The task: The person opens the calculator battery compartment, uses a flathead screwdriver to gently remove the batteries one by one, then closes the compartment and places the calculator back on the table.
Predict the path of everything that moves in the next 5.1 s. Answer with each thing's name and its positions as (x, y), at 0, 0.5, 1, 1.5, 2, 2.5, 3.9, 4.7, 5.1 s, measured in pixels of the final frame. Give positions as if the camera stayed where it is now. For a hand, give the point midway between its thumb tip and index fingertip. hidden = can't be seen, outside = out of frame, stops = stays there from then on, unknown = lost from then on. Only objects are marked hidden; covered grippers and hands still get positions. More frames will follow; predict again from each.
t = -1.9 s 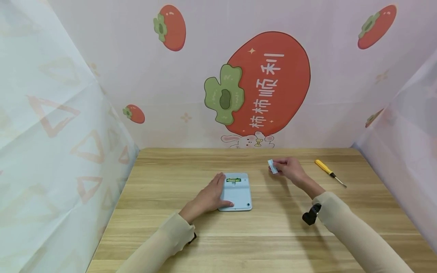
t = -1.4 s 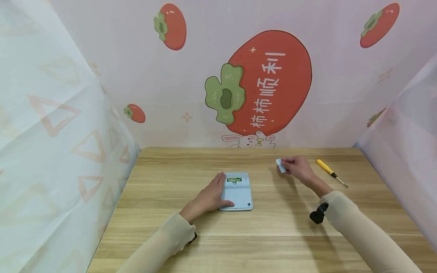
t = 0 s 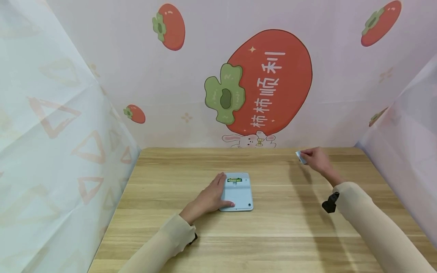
right hand: (298, 154) (300, 154) (300, 155) (300, 157) (299, 158) (299, 158) (300, 159) (306, 152) (315, 148)

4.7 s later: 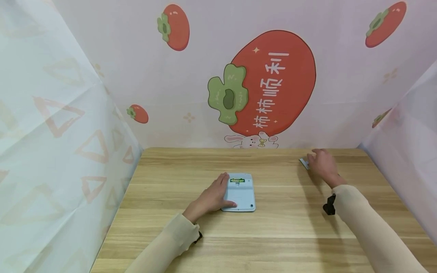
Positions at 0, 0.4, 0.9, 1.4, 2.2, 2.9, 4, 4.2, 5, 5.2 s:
yellow-handled screwdriver: (334, 170) (334, 170) (334, 170) (334, 170) (334, 170) (322, 164) (325, 164) (325, 165) (328, 158) (326, 156)
right hand: (308, 153) (318, 149) (320, 154) (319, 158) (319, 160) (320, 161) (325, 165) (325, 165) (328, 158) (325, 155)

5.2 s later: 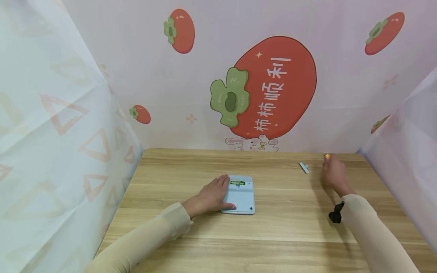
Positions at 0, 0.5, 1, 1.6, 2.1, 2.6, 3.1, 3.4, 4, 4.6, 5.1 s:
yellow-handled screwdriver: (327, 158) (319, 156) (318, 180) (312, 170) (306, 171) (298, 171) (290, 173) (287, 173) (277, 173) (267, 172) (259, 172)
right hand: (325, 159) (315, 156) (316, 153) (320, 151) (319, 155) (313, 158) (305, 159) (299, 158) (291, 158) (279, 156) (269, 156)

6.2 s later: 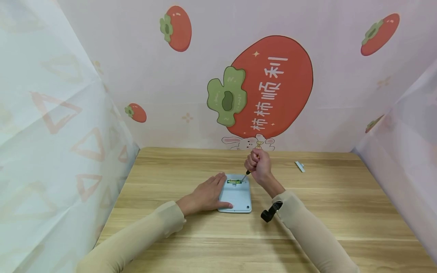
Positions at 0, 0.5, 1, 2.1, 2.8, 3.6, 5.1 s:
right hand: (253, 155) (245, 156) (244, 156) (263, 161) (248, 158) (267, 161) (269, 164)

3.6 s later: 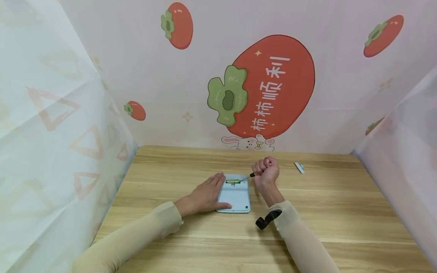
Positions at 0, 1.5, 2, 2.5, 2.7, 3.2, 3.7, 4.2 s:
yellow-handled screwdriver: (253, 174) (255, 176) (254, 175) (255, 175) (255, 175) (257, 175) (260, 175) (269, 176)
right hand: (266, 162) (268, 164) (268, 164) (268, 163) (269, 163) (270, 162) (272, 159) (275, 157)

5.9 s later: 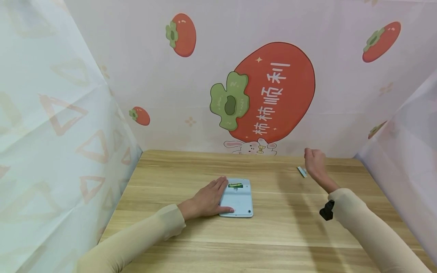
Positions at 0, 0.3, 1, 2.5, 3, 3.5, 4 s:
yellow-handled screwdriver: hidden hidden hidden hidden (322, 167) (330, 176) (332, 180)
right hand: (307, 156) (315, 155) (324, 157) (321, 166) (318, 167) stops

